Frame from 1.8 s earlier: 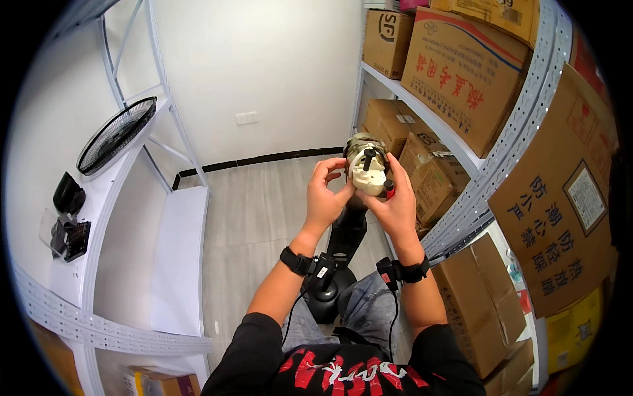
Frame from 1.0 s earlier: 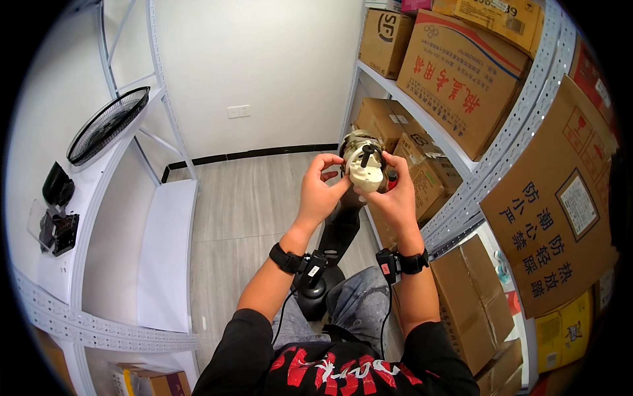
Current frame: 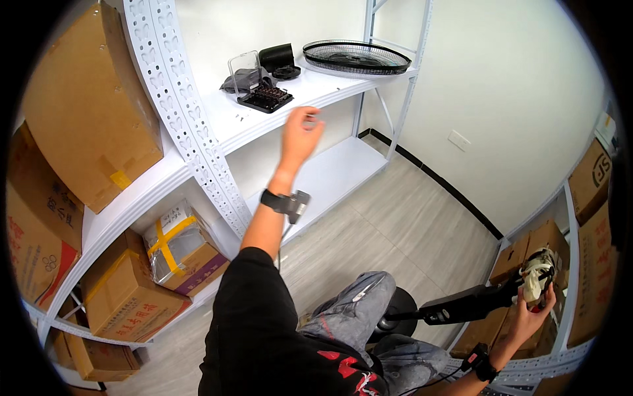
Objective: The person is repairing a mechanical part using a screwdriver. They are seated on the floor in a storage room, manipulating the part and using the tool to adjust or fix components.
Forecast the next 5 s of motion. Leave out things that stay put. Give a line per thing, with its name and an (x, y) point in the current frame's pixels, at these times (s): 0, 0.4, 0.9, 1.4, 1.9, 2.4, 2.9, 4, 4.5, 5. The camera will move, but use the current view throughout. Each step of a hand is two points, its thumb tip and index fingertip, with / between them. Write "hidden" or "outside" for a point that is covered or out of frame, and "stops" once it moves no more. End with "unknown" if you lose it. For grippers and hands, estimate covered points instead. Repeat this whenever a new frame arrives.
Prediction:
fan motor with cream gearbox on black stand: (535, 279) (540, 291) (530, 276) (529, 275) (532, 274) (537, 280) (535, 281) (533, 279) (533, 278) (528, 276)
small metal screw: (240, 120) hidden hidden hidden (547, 285) hidden hidden hidden hidden hidden
left hand: (322, 124)/(319, 113) (252, 117)/(252, 111) (233, 109)/(233, 107) (460, 177)/(463, 176) (530, 277)/(536, 273) (537, 282)/(544, 287) (537, 279)/(543, 285) (536, 271)/(546, 264) (532, 279)/(548, 252) (515, 301)/(530, 243)
right hand: (526, 290)/(550, 282) (528, 301)/(553, 294) (516, 290)/(544, 286) (514, 286)/(543, 282) (514, 287)/(541, 282) (513, 289)/(541, 281) (513, 288)/(541, 279) (512, 286)/(540, 279) (513, 288)/(541, 281) (512, 297)/(542, 285)

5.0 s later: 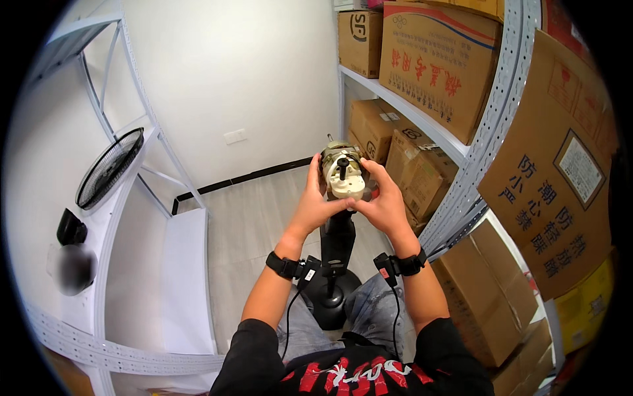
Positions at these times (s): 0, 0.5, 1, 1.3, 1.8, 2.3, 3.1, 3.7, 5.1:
red and black screwdriver: (374, 191) (380, 193) (445, 209) (437, 221) (395, 215) (391, 213) (388, 213) (394, 208) (395, 204)
left hand: (354, 200)/(319, 153) (364, 197)/(326, 153) (366, 195)/(326, 153) (366, 195)/(324, 154) (368, 196)/(327, 155) (367, 196)/(326, 155) (368, 195)/(327, 154) stops
right hand: (349, 201)/(363, 162) (353, 200)/(368, 160) (443, 197)/(433, 189) (453, 239)/(444, 209) (389, 227)/(396, 213) (385, 227)/(392, 212) (381, 227)/(385, 214) (394, 217)/(405, 208) (396, 216)/(403, 204)

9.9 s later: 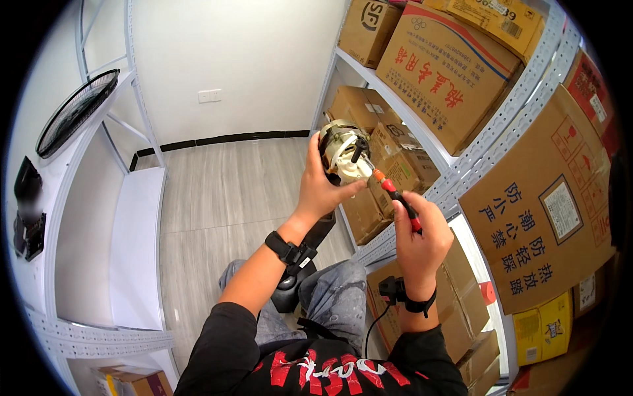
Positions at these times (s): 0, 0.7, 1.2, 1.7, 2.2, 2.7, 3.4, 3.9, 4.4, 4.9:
left hand: (365, 183)/(320, 132) (364, 178)/(321, 131) (369, 174)/(326, 126) (363, 176)/(329, 130) (364, 186)/(329, 131) (364, 184)/(328, 131) (365, 187)/(333, 130) stops

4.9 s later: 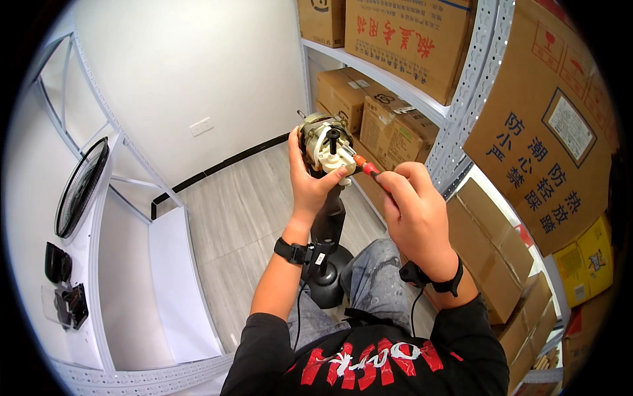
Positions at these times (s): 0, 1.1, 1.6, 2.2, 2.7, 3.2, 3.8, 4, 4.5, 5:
red and black screwdriver: (374, 172) (377, 172) (379, 171) (379, 169) (379, 162) (384, 162) (382, 164) (384, 165) (378, 167) (412, 163)
left hand: (346, 166)/(310, 123) (348, 164)/(309, 125) (349, 164)/(309, 125) (349, 164)/(307, 126) (350, 162)/(305, 125) (351, 160)/(304, 124) (351, 159)/(307, 125) (350, 160)/(306, 125) (345, 162)/(307, 125) (300, 168)/(291, 131)
right hand: (382, 189)/(384, 174) (384, 187)/(384, 172) (385, 183)/(387, 170) (383, 186)/(390, 170) (394, 176)/(394, 168) (389, 174)/(398, 164) (392, 176)/(392, 167) (387, 175)/(394, 167) (379, 183)/(386, 167) (411, 184)/(418, 168)

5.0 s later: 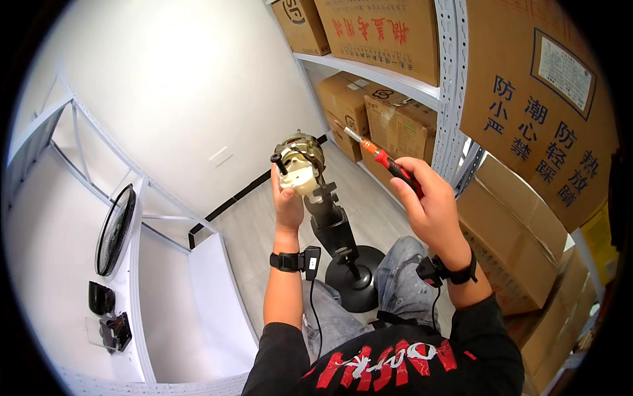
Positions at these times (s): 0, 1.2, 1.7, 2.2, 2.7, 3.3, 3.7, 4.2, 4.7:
red and black screwdriver: (389, 163) (389, 193) (401, 208) (361, 214) (362, 213) (356, 217) (363, 215) (334, 248) (379, 236)
small metal screw: hidden hidden hidden hidden hidden hidden hidden (256, 245) (327, 218)
left hand: (289, 188)/(283, 152) (295, 184)/(272, 154) (182, 286)/(179, 283) (131, 353)/(125, 348) (126, 330)/(127, 327) (129, 330)/(130, 329) (106, 321)/(106, 320) (248, 248)/(242, 240) (317, 221)/(317, 213)
right hand: (392, 185)/(396, 166) (387, 212)/(390, 201) (401, 221)/(399, 209) (367, 226)/(362, 216) (368, 226)/(366, 215) (365, 229)/(363, 219) (371, 227)/(368, 216) (343, 262)/(338, 246) (385, 249)/(385, 233)

